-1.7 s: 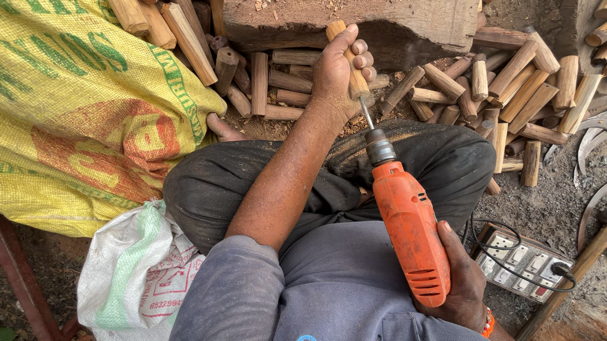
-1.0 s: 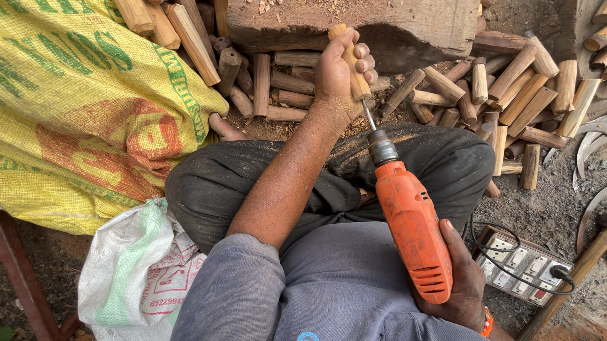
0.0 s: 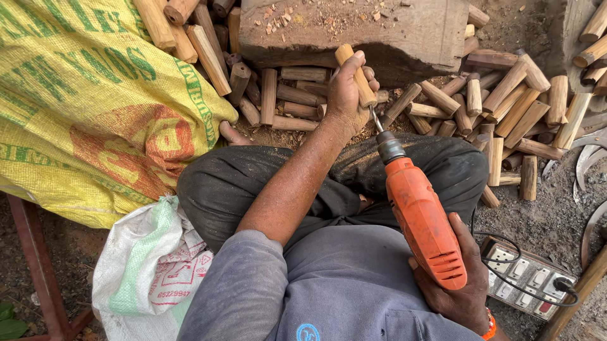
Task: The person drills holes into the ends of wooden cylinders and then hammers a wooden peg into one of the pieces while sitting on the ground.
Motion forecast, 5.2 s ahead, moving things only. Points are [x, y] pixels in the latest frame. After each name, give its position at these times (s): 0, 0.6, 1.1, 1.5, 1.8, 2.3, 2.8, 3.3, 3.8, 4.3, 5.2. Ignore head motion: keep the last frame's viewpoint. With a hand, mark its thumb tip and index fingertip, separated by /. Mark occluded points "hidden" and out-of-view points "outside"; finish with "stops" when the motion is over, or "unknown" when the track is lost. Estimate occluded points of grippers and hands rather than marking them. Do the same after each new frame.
right hand: [412, 261]/[457, 219] [416, 261]/[463, 217] [419, 260]/[456, 220] [419, 261]/[461, 220] [421, 262]/[461, 220] [423, 265]/[462, 223] [424, 267]/[461, 224] [425, 266]/[460, 224] [427, 264]/[456, 227] stops

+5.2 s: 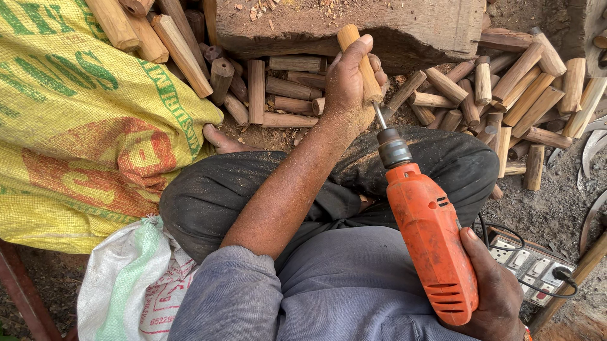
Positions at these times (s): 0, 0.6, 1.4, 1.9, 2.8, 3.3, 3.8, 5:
orange electric drill: [427, 227] [433, 220] [428, 225] [425, 225] [438, 216] stops
right hand: [434, 270]/[470, 234] [429, 266]/[477, 229] [429, 260]/[464, 230] [429, 268]/[469, 230] [425, 267]/[479, 224] [421, 263]/[479, 225] stops

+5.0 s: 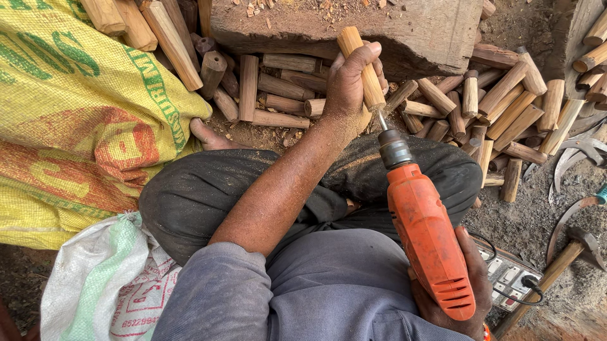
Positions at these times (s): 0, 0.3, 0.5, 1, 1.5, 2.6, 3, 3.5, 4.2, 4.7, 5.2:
orange electric drill: [425, 226] [425, 225] [425, 225] [424, 222] [433, 216] [422, 220] [420, 220] [418, 221] [416, 217] [415, 216] [418, 206]
left hand: [375, 47]/[373, 49] [375, 49]/[374, 49] [376, 50]/[375, 50] [374, 50]/[374, 52] [386, 57]/[382, 56] stops
right hand: [406, 267]/[464, 234] [406, 266]/[464, 232] [406, 265]/[463, 232] [408, 264]/[462, 229] [412, 264]/[463, 227] [408, 261]/[460, 227] [410, 260]/[454, 227] [410, 254]/[439, 227] [409, 251]/[444, 223] [409, 251]/[440, 224] [401, 253]/[452, 213]

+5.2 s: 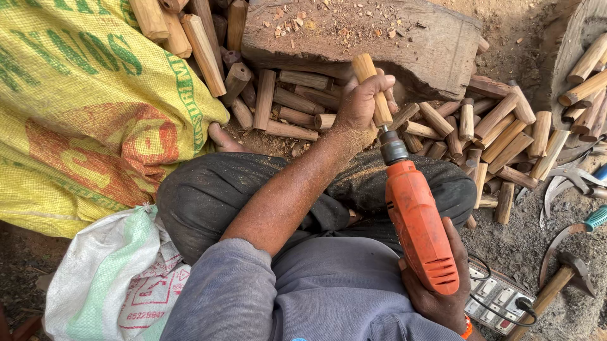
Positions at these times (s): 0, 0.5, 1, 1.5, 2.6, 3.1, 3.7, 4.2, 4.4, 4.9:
orange electric drill: [417, 216] [424, 221] [427, 222] [415, 217] [417, 215] [428, 227] [421, 216] stops
left hand: [389, 78]/[384, 77] [385, 71]/[381, 77] [383, 76]/[379, 79] [383, 75]/[379, 73] [384, 77]/[379, 73] [375, 68]/[379, 71] [385, 70]/[380, 68] [382, 70]/[378, 66] [383, 71]/[380, 67] [385, 72]/[382, 70]
right hand: [401, 260]/[449, 223] [404, 270]/[444, 235] [408, 271]/[453, 235] [400, 260]/[449, 224] [401, 262]/[449, 224] [409, 274]/[455, 240] [403, 257]/[449, 221] stops

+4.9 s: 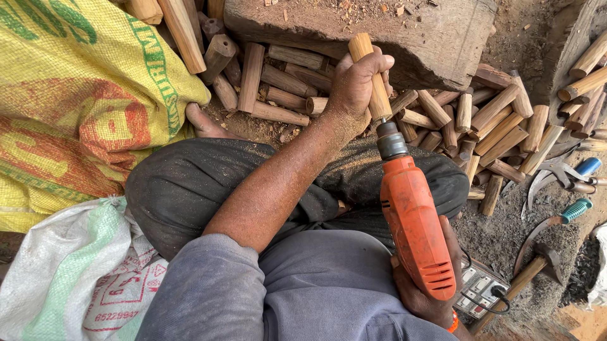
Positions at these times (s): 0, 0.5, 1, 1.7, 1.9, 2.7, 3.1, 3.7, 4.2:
orange electric drill: [414, 215] [427, 240] [413, 214] [411, 214] [411, 214] [409, 213] [408, 212] [407, 211] [422, 237]
right hand: [395, 257]/[443, 223] [404, 279]/[452, 247] [395, 255]/[446, 223] [393, 253]/[438, 223] [393, 252]/[439, 222] [393, 251]/[430, 223] [393, 250]/[432, 222] [392, 254]/[433, 223] [400, 281]/[452, 247]

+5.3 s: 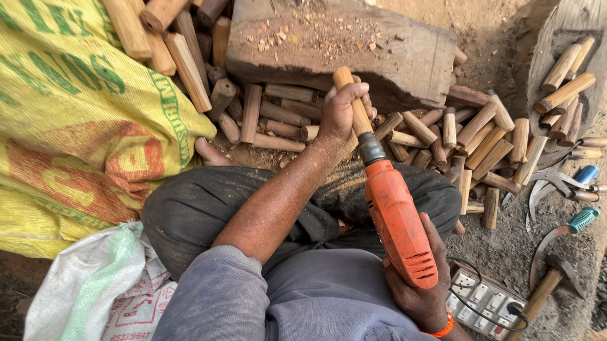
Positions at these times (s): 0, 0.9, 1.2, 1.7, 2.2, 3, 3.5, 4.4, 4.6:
orange electric drill: [397, 213] [462, 252] [472, 240] [465, 233] [469, 227] [460, 209] [458, 209] [456, 206] [452, 208]
light brown wooden cylinder: [353, 101] [324, 130] [323, 135] [313, 90] [275, 138] [342, 157] [312, 126] [284, 43] [286, 103]
left hand: [363, 85]/[359, 81] [337, 124]/[330, 110] [323, 158]/[321, 132] [321, 98]/[307, 72] [259, 147]/[271, 128] [331, 157]/[345, 140] [323, 107]/[319, 105] [311, 39]/[306, 44] [280, 69]/[277, 69]
right hand: [388, 262]/[426, 218] [460, 295]/[455, 260] [470, 272]/[460, 241] [465, 263]/[455, 233] [467, 255]/[459, 225] [460, 238]/[449, 211] [456, 230]/[443, 205] [454, 231]/[447, 207] [447, 236]/[446, 208]

